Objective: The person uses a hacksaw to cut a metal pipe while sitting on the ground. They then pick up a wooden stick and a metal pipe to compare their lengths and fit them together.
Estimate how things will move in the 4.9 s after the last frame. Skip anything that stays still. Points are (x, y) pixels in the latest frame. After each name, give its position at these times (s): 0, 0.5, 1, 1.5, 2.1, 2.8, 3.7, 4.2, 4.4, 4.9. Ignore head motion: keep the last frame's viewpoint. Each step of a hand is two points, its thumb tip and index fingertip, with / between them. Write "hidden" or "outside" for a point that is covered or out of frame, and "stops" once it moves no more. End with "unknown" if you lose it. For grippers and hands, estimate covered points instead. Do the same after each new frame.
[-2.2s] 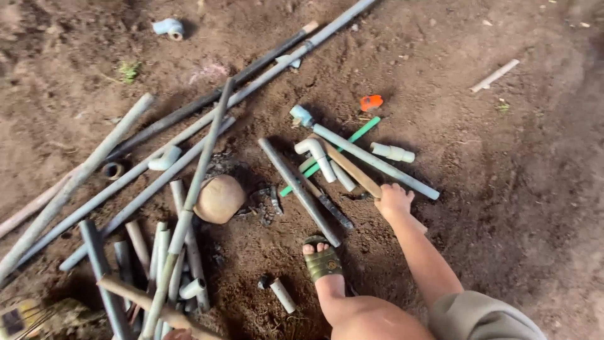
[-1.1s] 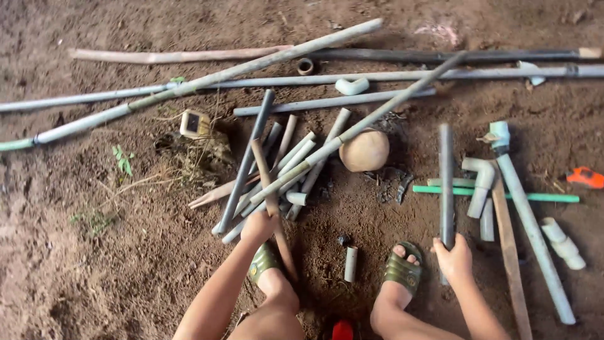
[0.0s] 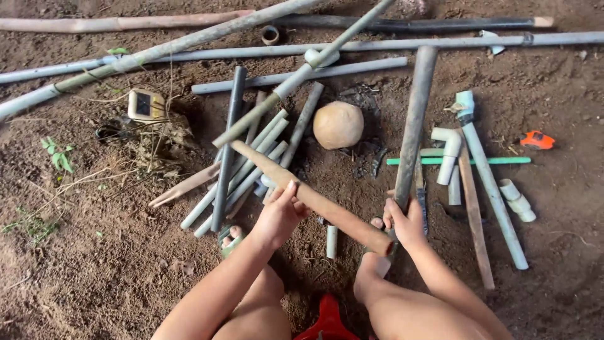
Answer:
short dark grey pipe: (412, 146) (385, 165) (373, 188) (374, 186) (387, 175) (381, 183) (389, 199) (393, 202) (394, 212) (382, 213)
long brown pipe with split end: (310, 198) (210, 132) (167, 130) (143, 127) (215, 128) (212, 180) (196, 178) (202, 180) (205, 191) (220, 192)
long grey-green pipe with sleeve: (307, 71) (288, 56) stops
left hand: (296, 180)/(292, 185) (236, 139)/(232, 128) (179, 136)/(178, 131) (197, 133)/(191, 128) (222, 160)/(226, 154) (227, 180)/(213, 182) (213, 174)/(206, 176) (216, 172)/(214, 175) (216, 184)/(217, 185) (238, 188)/(232, 187)
right hand: (390, 200)/(388, 194) (393, 210)/(404, 207) (410, 218)/(415, 206) (413, 217)/(417, 206) (413, 213)/(422, 202) (422, 214)/(426, 202) (437, 217)/(438, 206) (435, 231)/(431, 214) (437, 239)/(433, 227) (426, 235)/(424, 226)

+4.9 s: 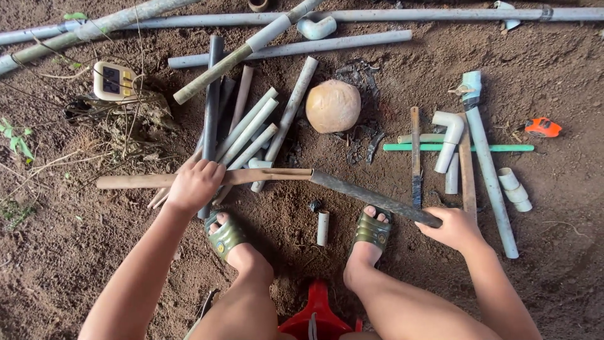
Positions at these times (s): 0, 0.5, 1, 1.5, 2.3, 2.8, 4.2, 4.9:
short dark grey pipe: (377, 199) (362, 192) (364, 190) (368, 193) (377, 199) (380, 202) (372, 218) (365, 212)
long brown pipe with split end: (205, 178) (220, 173) (219, 174) (217, 173) (239, 181) (217, 174) (206, 167) (199, 134)
left hand: (224, 173)/(218, 172) (244, 181)/(233, 159) (299, 164)/(291, 137) (292, 160)/(288, 135) (296, 172)/(298, 152) (293, 175)/(298, 160) (280, 192)/(311, 172) (264, 190)/(280, 141)
right hand: (421, 225)/(420, 215) (397, 224)/(403, 216) (400, 224)/(402, 219) (403, 228)/(405, 222) (416, 232)/(418, 219) (424, 232)/(426, 218) (420, 242)/(426, 233) (405, 242)/(412, 237)

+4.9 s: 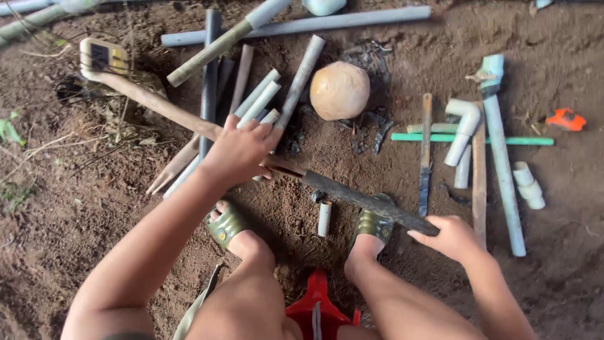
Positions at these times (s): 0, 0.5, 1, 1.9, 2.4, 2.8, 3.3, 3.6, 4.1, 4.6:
short dark grey pipe: (371, 203) (376, 202) (372, 210) (378, 199) (436, 190) (428, 182) (438, 178) (454, 180) (478, 191) (471, 186)
long brown pipe with split end: (193, 124) (203, 141) (194, 134) (224, 116) (351, 62) (356, 47) (366, 40) (392, 44) (401, 81) (399, 83)
longer dark blue-grey pipe: (209, 102) (209, 102) (209, 102) (209, 102) (209, 102) (209, 102) (209, 102) (207, 114) (194, 142) (168, 175)
left hand: (265, 183)/(281, 131) (265, 164)/(253, 161) (269, 162)/(255, 164) (283, 167)/(296, 123) (169, 118)/(140, 102) (201, 142)/(196, 141) (197, 142)/(190, 151) (208, 139)/(196, 138) (193, 174)/(188, 170) (152, 194)/(148, 180)
right hand: (412, 236)/(420, 230) (421, 229)/(433, 220) (415, 244)/(425, 249) (416, 230)/(429, 225) (449, 232)/(468, 246) (437, 226)/(451, 240) (449, 221)/(465, 224) (460, 226)/(481, 230) (499, 228)/(521, 228) (495, 213)/(514, 205)

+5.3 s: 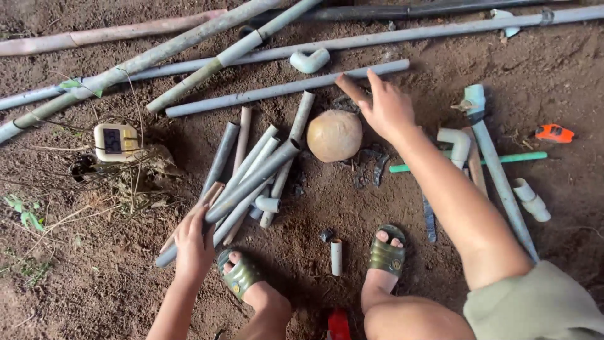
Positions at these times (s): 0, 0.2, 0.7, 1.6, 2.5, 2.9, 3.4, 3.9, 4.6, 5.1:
short dark grey pipe: (487, 225) (492, 229) (510, 221) (556, 199) (512, 217) (510, 213) (516, 209) (500, 209) (516, 200) (512, 203)
long brown pipe with split end: (377, 111) (375, 115) (382, 181) (408, 214) (396, 212) (398, 215) (405, 210) (411, 215) (406, 208) (405, 212)
longer dark blue-grey pipe: (229, 202) (229, 195) (234, 200) (185, 248) (214, 197) (229, 185) (217, 191) stops
short brown pipe with split ends: (200, 208) (200, 208) (200, 208) (200, 208) (200, 208) (200, 208) (200, 208) (205, 207) (190, 201) (285, 242)
left hand: (215, 226)/(205, 208) (215, 218)/(207, 199) (212, 221)/(207, 201) (167, 249)/(172, 223) (219, 220)/(208, 205) (230, 210)/(220, 204) (225, 170)/(217, 164) (198, 208)/(190, 209) (182, 220)/(170, 205) (288, 252)/(296, 229)
right hand: (360, 104)/(370, 72) (351, 104)/(355, 75) (346, 177)/(336, 149) (371, 220)/(334, 217) (355, 221)/(349, 205) (359, 229)/(354, 208) (367, 222)/(363, 202) (380, 230)/(371, 211) (368, 223)/(366, 206) (363, 229)/(363, 210)

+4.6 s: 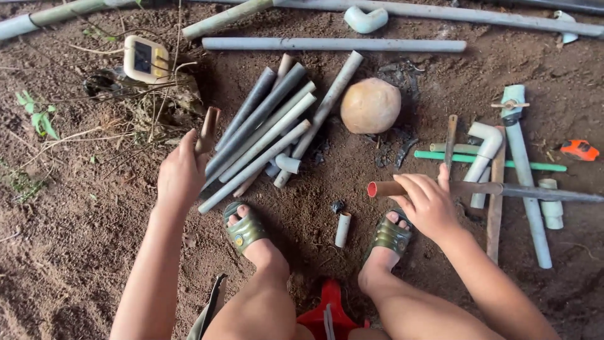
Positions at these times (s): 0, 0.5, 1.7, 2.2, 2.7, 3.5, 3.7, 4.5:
short dark grey pipe: (559, 195) (561, 194) (549, 190) (545, 184) (542, 185) (532, 187) stops
long brown pipe with split end: (436, 188) (441, 189) (421, 194) (416, 198) (418, 195) (412, 191) (411, 192) (404, 193)
short brown pipe with split ends: (202, 146) (296, 204) (270, 228) (252, 230) (260, 223) (271, 205) (268, 206) (265, 209)
left hand: (203, 158)/(193, 140) (319, 206)/(330, 184) (343, 211)/(324, 208) (325, 214)/(321, 211) (344, 219)/(354, 181) (302, 203)/(303, 204) (299, 202)/(299, 204) (309, 219)/(298, 205)
right hand: (392, 197)/(394, 179) (391, 200)/(396, 180) (372, 206)/(371, 186) (366, 215)/(364, 191) (370, 206)/(364, 186) (365, 203)/(369, 175) (364, 205)/(369, 175) (357, 208)/(353, 182)

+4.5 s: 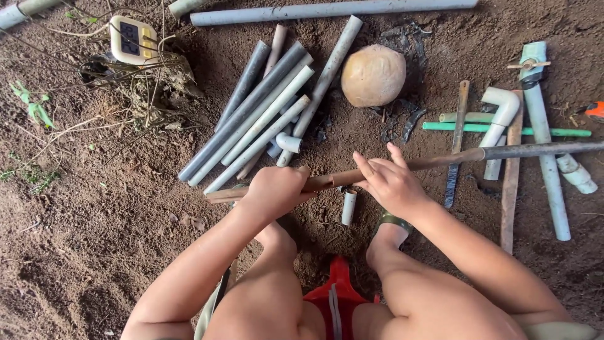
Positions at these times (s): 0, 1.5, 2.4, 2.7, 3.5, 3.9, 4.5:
short dark grey pipe: (547, 149) (543, 150) outside outside outside outside outside
long brown pipe with split end: (409, 165) (395, 145) (449, 145) (468, 135) (475, 124) (486, 133) (511, 115)
short brown pipe with split ends: (269, 190) (262, 154) (292, 158) (329, 150) (342, 159) (361, 175) (374, 149)
left hand: (310, 196)/(298, 183) (286, 153)/(282, 142) (316, 171)/(311, 146) (354, 163)/(354, 142) (367, 166)/(364, 145) (367, 189)/(375, 164) (340, 176)/(331, 163)
right hand: (360, 184)/(354, 156) (356, 179)/(366, 144) (383, 222)/(374, 212) (367, 212)/(364, 188) (365, 200)/(368, 177) (373, 163)/(361, 172) (389, 150)/(380, 149)

